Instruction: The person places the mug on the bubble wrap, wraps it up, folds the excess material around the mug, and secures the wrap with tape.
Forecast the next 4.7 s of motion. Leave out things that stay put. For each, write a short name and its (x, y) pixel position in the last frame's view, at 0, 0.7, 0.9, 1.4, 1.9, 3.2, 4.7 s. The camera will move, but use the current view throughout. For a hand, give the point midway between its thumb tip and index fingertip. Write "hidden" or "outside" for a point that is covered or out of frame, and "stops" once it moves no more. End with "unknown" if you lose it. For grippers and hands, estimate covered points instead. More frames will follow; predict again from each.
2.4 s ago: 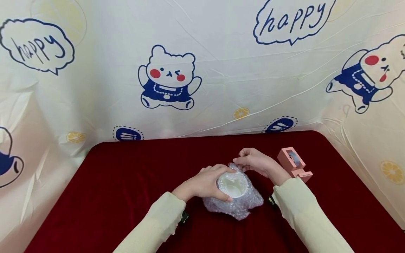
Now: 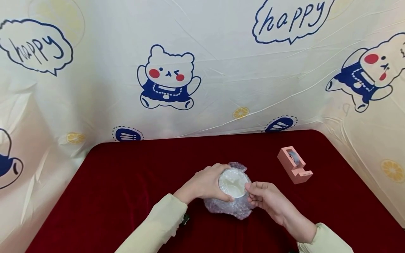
right hand: (241, 190) (244, 190) (243, 191) (242, 197) (239, 199) (231, 206) (240, 192)

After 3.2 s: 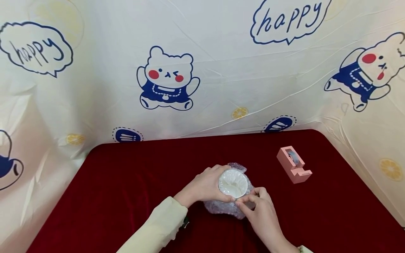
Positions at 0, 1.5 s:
right hand: (230, 205) (239, 191)

